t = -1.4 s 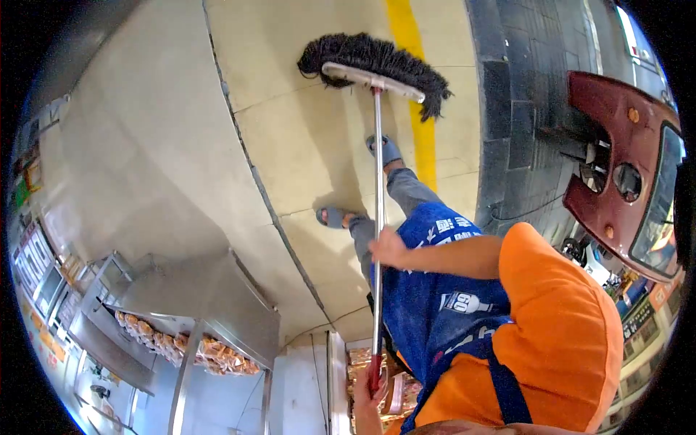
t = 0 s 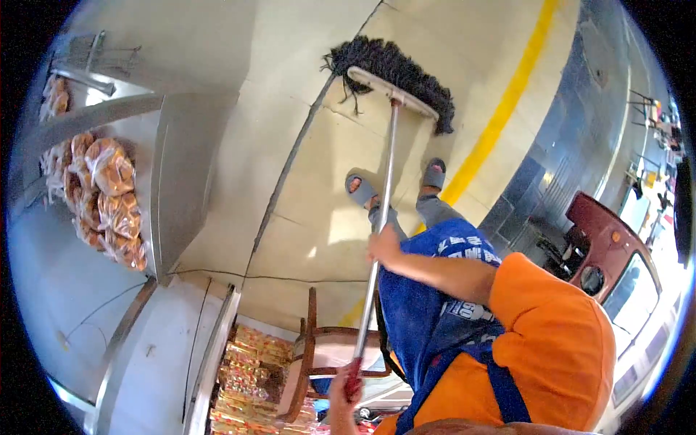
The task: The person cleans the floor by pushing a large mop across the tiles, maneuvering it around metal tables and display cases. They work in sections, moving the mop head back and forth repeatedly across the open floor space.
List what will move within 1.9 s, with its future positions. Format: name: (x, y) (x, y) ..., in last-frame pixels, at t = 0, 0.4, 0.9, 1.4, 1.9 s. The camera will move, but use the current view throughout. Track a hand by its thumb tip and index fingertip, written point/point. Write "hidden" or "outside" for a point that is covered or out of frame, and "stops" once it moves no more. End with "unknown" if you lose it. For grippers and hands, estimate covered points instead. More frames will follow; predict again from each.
large black string mop with metal handle: (388, 176) (451, 73) (361, 202) (412, 157) (472, 103)
left hand: (338, 369)/(355, 364) (435, 243)/(446, 234) (316, 403)/(324, 395) (361, 364)/(385, 356) (428, 286)/(441, 280)
right hand: (370, 236)/(378, 232) (434, 110)/(435, 112) (341, 270)/(351, 261) (386, 212)/(392, 211) (444, 131)/(444, 132)

